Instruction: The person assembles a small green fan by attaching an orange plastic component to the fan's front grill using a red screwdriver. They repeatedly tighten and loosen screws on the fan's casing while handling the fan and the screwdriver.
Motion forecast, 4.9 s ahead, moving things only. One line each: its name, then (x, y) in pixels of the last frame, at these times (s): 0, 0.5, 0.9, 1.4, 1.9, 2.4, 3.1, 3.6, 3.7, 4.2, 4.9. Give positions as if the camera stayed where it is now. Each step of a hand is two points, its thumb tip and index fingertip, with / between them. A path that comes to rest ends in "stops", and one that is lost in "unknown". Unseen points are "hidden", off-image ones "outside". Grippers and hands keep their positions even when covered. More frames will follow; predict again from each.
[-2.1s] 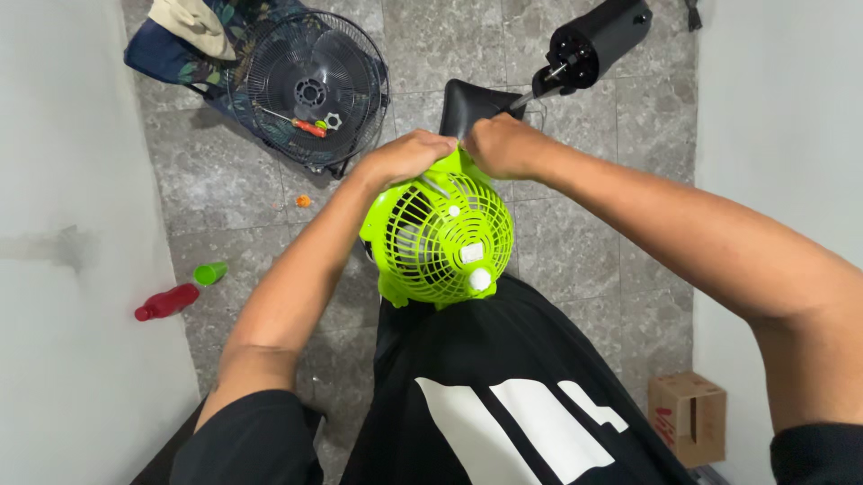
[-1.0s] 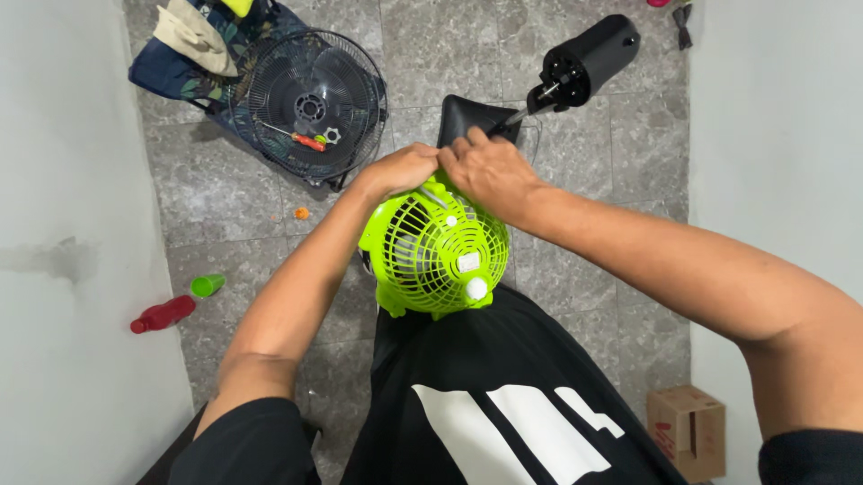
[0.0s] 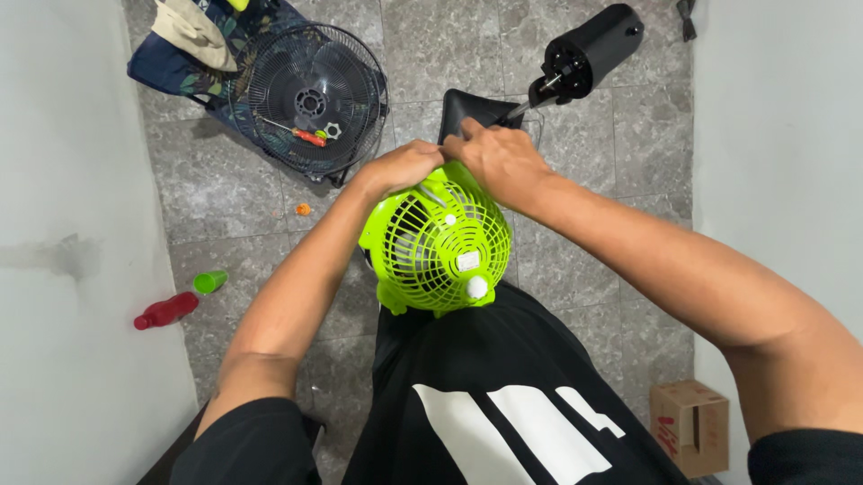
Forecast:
small green plastic fan: (437, 242) (435, 240) (422, 242) (417, 257) (476, 222) (470, 221) (473, 222) (515, 258) (517, 270) (484, 269) (477, 254)
small red screwdriver: hidden (498, 155) (542, 165) (569, 248) (561, 256) hidden hidden (573, 252) (592, 258) (530, 169) (513, 153)
left hand: (444, 159)/(449, 173) (442, 157)/(450, 165) (423, 172)/(426, 171) (400, 184)/(406, 195) (464, 162)/(466, 173) (460, 177)/(459, 185) (463, 173)/(464, 180) (501, 201)/(502, 211) (513, 203)/(515, 214) (485, 177)/(492, 171) (482, 154)/(480, 151)
right hand: (466, 165)/(463, 153) (489, 163)/(494, 149) (543, 165)/(531, 162) (573, 240)/(566, 244) (554, 246)/(552, 249) (516, 199)/(517, 199) (505, 195)/(504, 194) (564, 237)/(558, 237) (579, 241)/(571, 243) (503, 156)/(496, 153) (483, 151)/(482, 150)

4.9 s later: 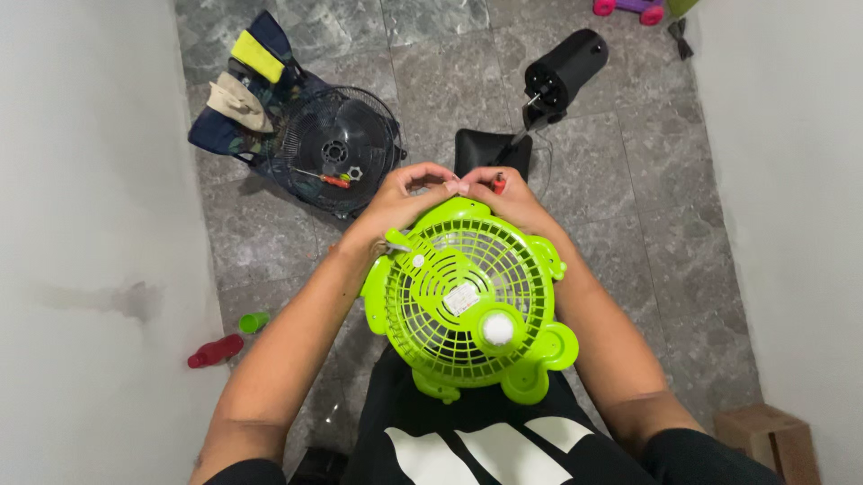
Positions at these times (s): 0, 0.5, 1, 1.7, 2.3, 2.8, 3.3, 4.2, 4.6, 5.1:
small green plastic fan: (465, 299) (465, 303) (462, 304) (459, 309) (458, 307) (456, 307) (457, 305) (437, 272) (441, 231) (433, 225)
small red screwdriver: (498, 185) (496, 165) (499, 164) (503, 169) (494, 172) (489, 189) (495, 180) (509, 159) hidden hidden
left hand: (454, 188)/(455, 186) (456, 188)/(460, 187) (462, 193)/(464, 195) (463, 197)/(456, 207) (461, 195)/(456, 206) (453, 192)/(450, 206) (453, 182)/(455, 201) (376, 196)/(401, 188) (390, 203)/(393, 182) (390, 203)/(391, 183)
right hand: (464, 186)/(464, 186) (480, 170)/(485, 149) (486, 172)/(508, 129) (482, 178)/(505, 145) (476, 181)/(486, 162) (468, 191)/(473, 188) (463, 193)/(458, 187) (514, 162)/(502, 145) (418, 180)/(410, 168) (405, 190)/(403, 180)

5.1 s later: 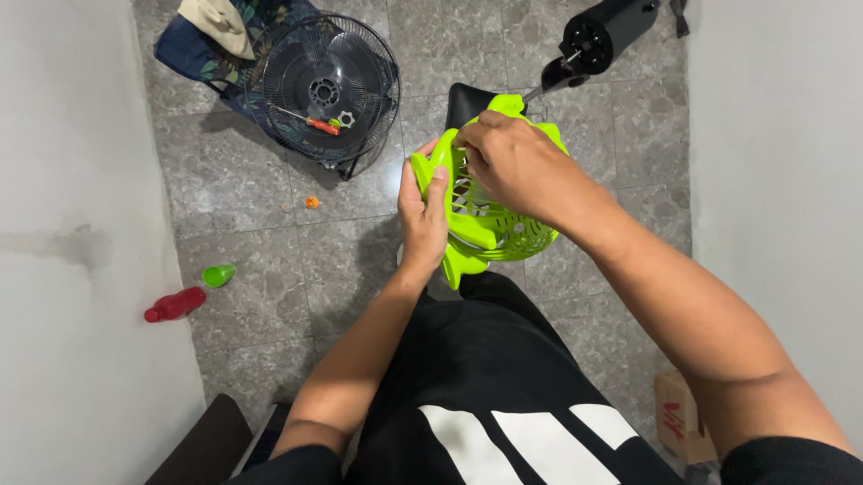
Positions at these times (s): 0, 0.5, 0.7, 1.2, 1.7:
small green plastic fan: (485, 199) (500, 210) (497, 210) (498, 219) (506, 231)
left hand: (441, 169)/(439, 144) (454, 176)/(454, 152) (453, 176)/(454, 152) (452, 180)/(452, 160) (453, 185)/(455, 164)
right hand: (469, 158)/(466, 146) (477, 157)/(493, 146) (486, 167)/(494, 142) (465, 168)/(486, 148) (466, 171)/(489, 142)

